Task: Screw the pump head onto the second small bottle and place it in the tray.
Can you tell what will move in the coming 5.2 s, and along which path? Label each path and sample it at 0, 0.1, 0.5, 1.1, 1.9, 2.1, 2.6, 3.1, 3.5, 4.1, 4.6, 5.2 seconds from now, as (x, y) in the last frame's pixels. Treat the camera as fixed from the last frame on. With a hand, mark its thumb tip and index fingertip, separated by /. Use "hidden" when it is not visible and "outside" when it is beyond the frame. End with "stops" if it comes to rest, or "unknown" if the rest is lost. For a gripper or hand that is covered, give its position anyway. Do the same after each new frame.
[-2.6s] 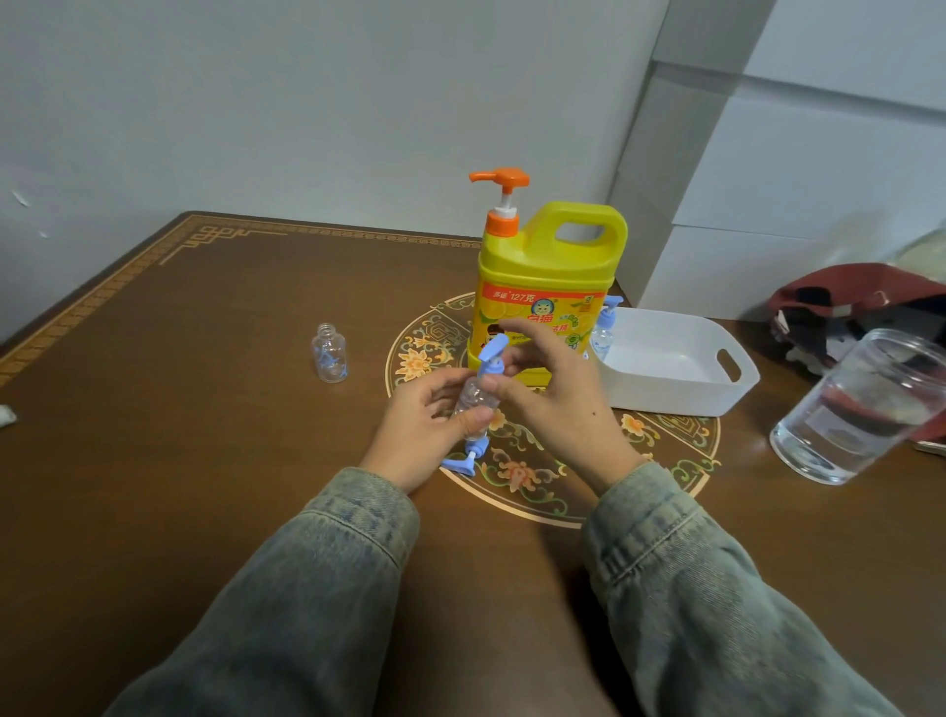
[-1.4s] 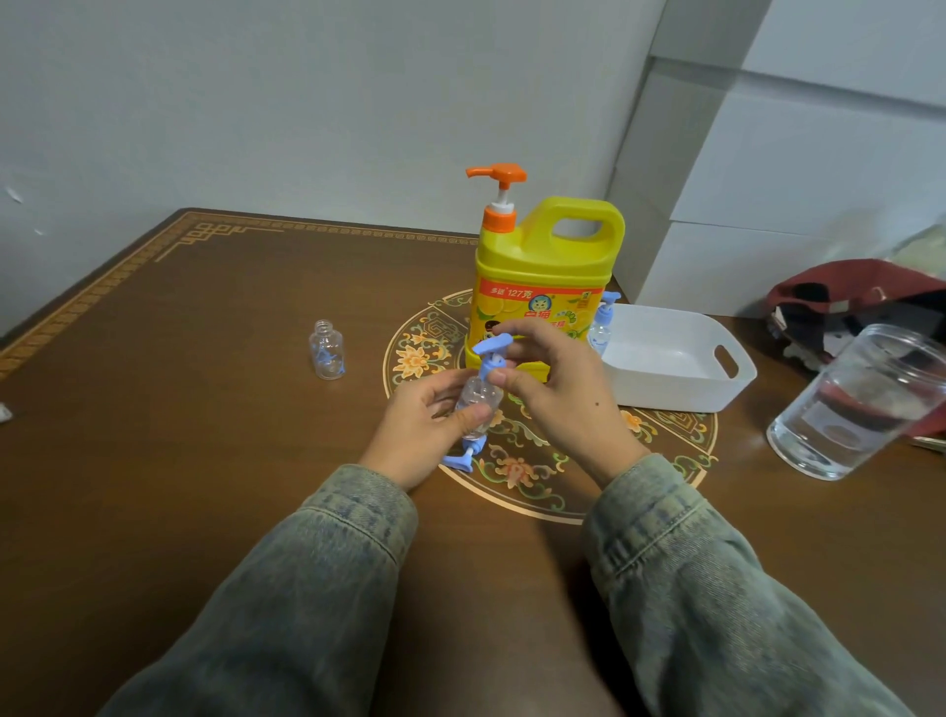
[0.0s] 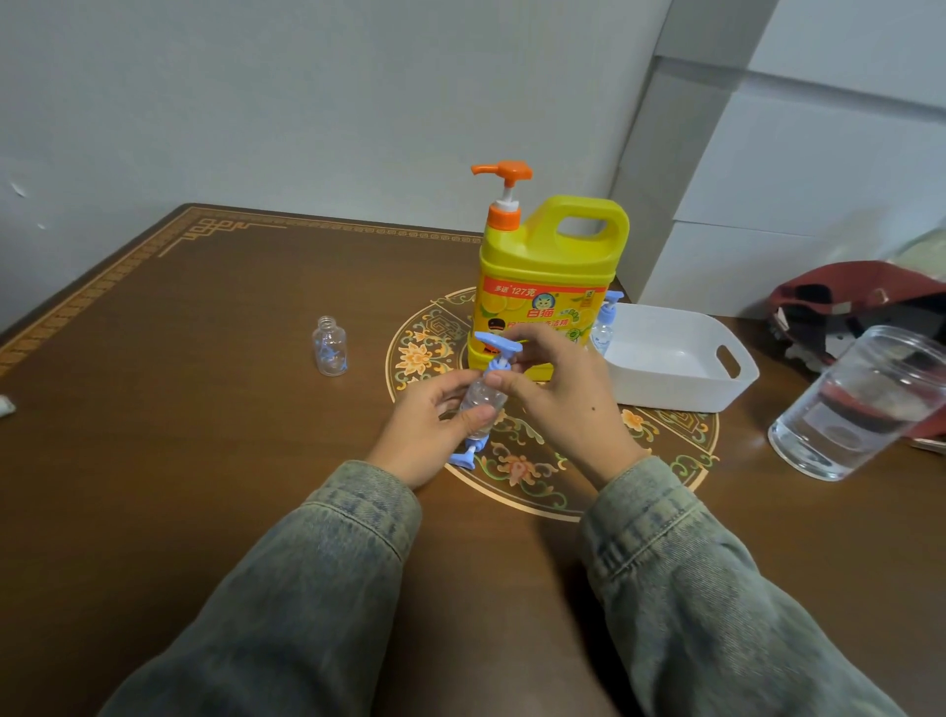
small clear bottle: (482, 402) (480, 403) (482, 401) (487, 403) (493, 416) (492, 407) (497, 420) (492, 416) (509, 415) (686, 324) (641, 337) (637, 337)
blue pump head: (500, 352) (501, 351) (502, 351) (505, 353) (506, 360) (507, 357) (507, 355) (505, 353) (515, 351) (720, 268) (651, 300) (649, 303)
left hand: (491, 410)/(484, 376) (491, 410)/(486, 374) (492, 414)/(487, 373) (489, 408)/(494, 374) (496, 409)/(510, 384) (501, 413)/(506, 373) (508, 409)/(513, 389) (497, 414)/(506, 393) (503, 407)/(514, 384) (482, 376)/(494, 363) (462, 374)/(473, 360) (374, 324)/(375, 301)
right hand: (483, 373)/(500, 336) (481, 378)/(501, 332) (481, 374)/(501, 335) (498, 367)/(491, 365) (504, 369)/(489, 368) (499, 369)/(492, 368) (501, 371)/(494, 370) (495, 369)/(493, 375) (506, 365)/(510, 357) (695, 288)/(691, 278) (645, 310)/(646, 303) (717, 305)/(713, 274)

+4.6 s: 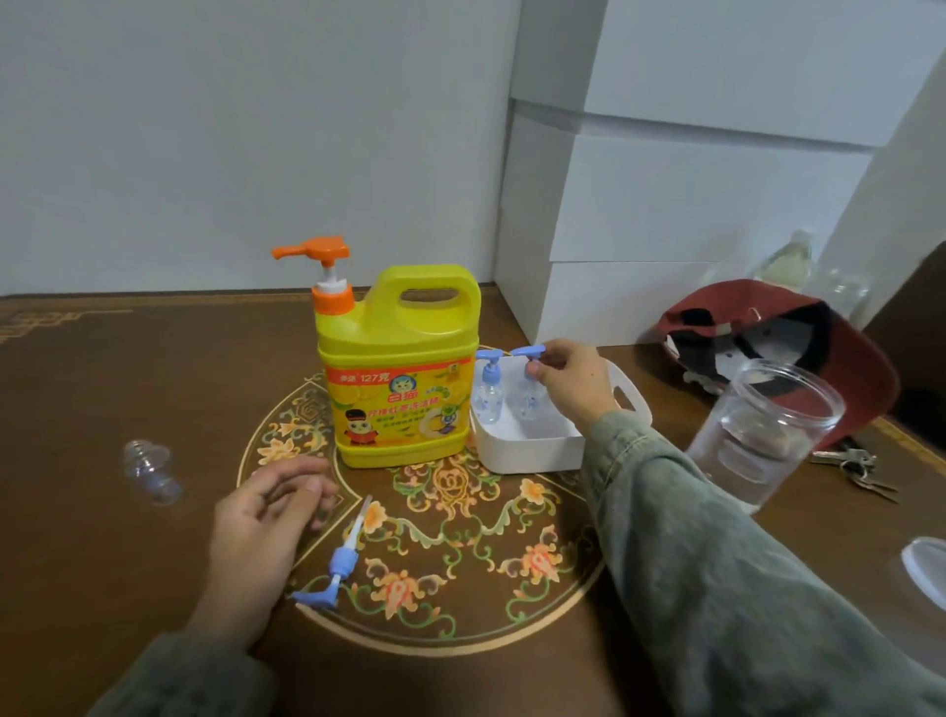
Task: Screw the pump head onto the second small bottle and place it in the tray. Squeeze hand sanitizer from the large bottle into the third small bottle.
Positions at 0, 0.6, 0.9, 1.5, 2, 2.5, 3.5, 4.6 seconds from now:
small clear bottle: (151, 472) (151, 472) (151, 472) (169, 412) (258, 284) (275, 286) (275, 282) (268, 272)
left hand: (315, 486)/(326, 467) (171, 458)/(167, 429) (127, 497)/(43, 461) (182, 429)/(154, 397) (276, 304)/(257, 263) (282, 295)/(274, 263) (278, 295)/(283, 250) (280, 282)/(286, 240)
right hand: (529, 364)/(532, 354) (587, 364)/(576, 332) (399, 468)/(378, 451) (325, 414)/(290, 398) (325, 273)/(298, 246) (327, 288)/(303, 274) (329, 288)/(310, 272) (338, 275)/(311, 257)

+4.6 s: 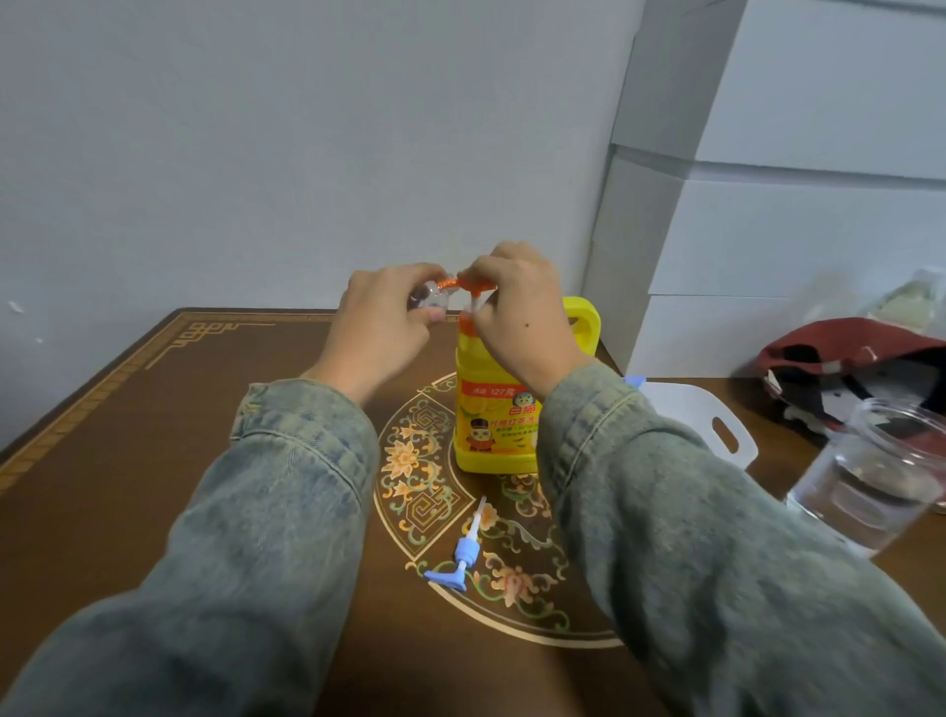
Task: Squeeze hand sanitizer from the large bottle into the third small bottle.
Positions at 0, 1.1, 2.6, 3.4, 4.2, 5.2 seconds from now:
small clear bottle: (427, 299) (429, 296) (427, 310) (426, 313) (428, 301) (417, 324)
left hand: (442, 307)/(447, 273) (440, 305)/(446, 270) (439, 319)/(447, 286) (441, 323)/(446, 290) (442, 312)/(445, 279) (434, 324)/(432, 293)
right hand: (485, 303)/(465, 288) (486, 298)/(466, 282) (481, 316)/(464, 301) (482, 322)/(463, 308) (482, 302)/(462, 288) (482, 314)/(464, 280)

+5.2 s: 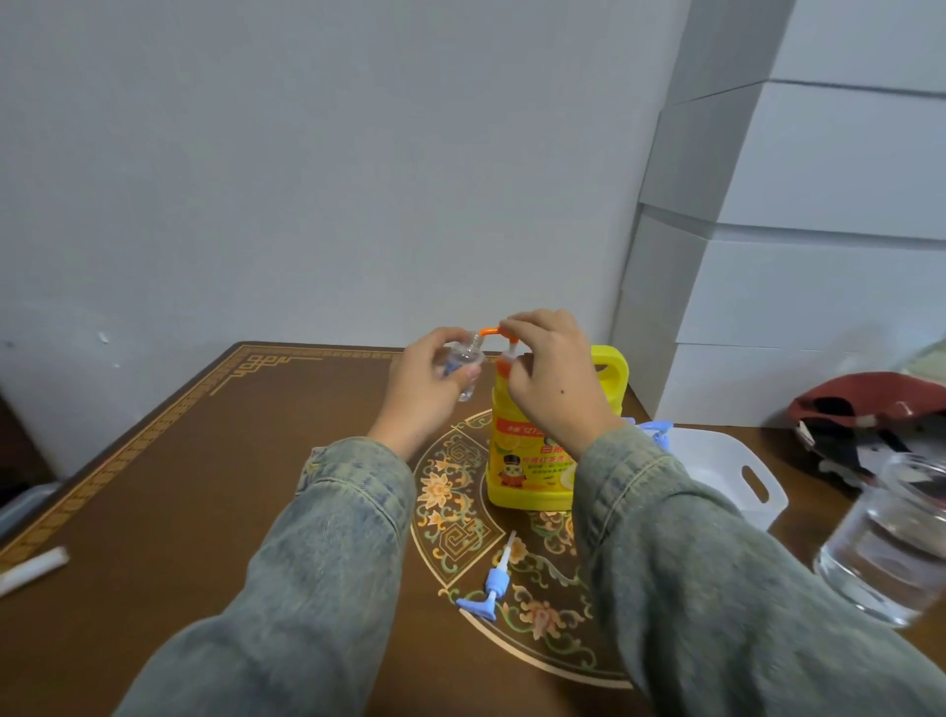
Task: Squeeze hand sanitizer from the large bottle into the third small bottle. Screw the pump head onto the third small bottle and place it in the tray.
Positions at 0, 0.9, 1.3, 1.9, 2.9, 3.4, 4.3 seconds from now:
small clear bottle: (461, 365) (434, 529) (436, 530) (464, 545) (471, 551) (474, 553) (479, 557)
blue pump head: (495, 587) (485, 601) (507, 500) (508, 477) (487, 513) stops
left hand: (476, 366)/(476, 338) (446, 542)/(439, 502) (449, 543)/(442, 500) (476, 564)/(473, 518) (484, 571)/(476, 518) (486, 570)/(478, 518) (492, 575)/(484, 525)
right hand: (519, 358)/(504, 327) (512, 587)/(469, 576) (506, 509)/(506, 492) (506, 486)/(506, 470) (480, 532)/(488, 496) (490, 524)/(488, 494) (485, 530)/(493, 515)

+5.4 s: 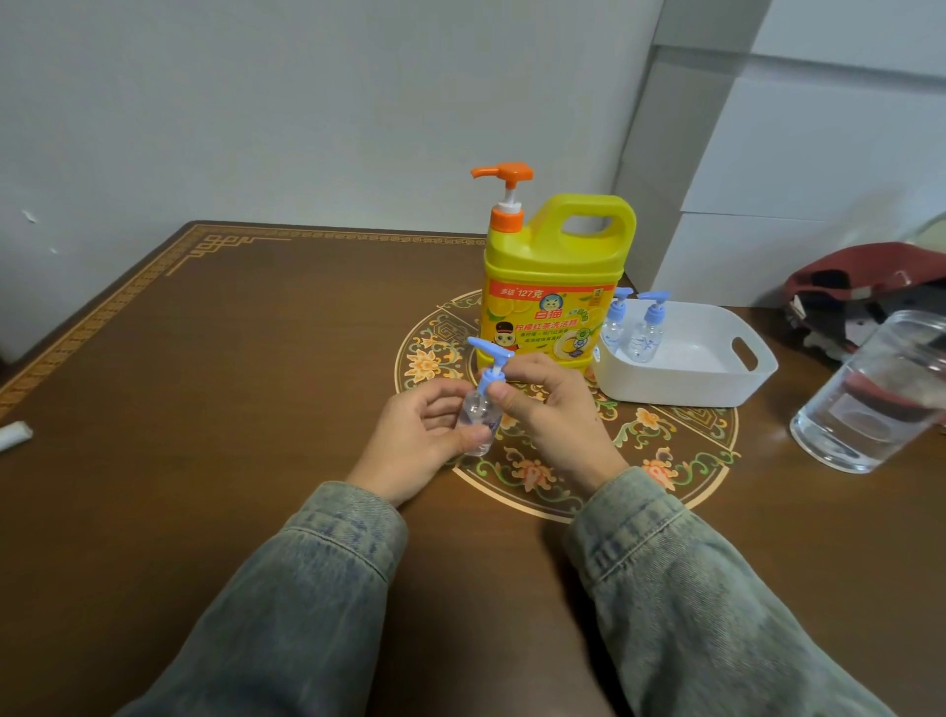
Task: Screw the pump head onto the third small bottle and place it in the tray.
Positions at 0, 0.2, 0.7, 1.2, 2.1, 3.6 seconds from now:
small clear bottle: (477, 418) (476, 413) (475, 419) (481, 415) (622, 379) (683, 339)
blue pump head: (492, 367) (494, 362) (491, 369) (495, 365) (645, 321) (697, 306)
left hand: (487, 436)/(480, 391) (494, 435)/(480, 385) (484, 442)/(473, 395) (496, 435)/(481, 393) (568, 367)/(559, 341) (609, 348)/(614, 330)
right hand: (488, 386)/(486, 377) (487, 380)/(490, 372) (482, 383)/(480, 379) (488, 374)/(485, 371) (640, 339)/(635, 347) (709, 318)/(703, 299)

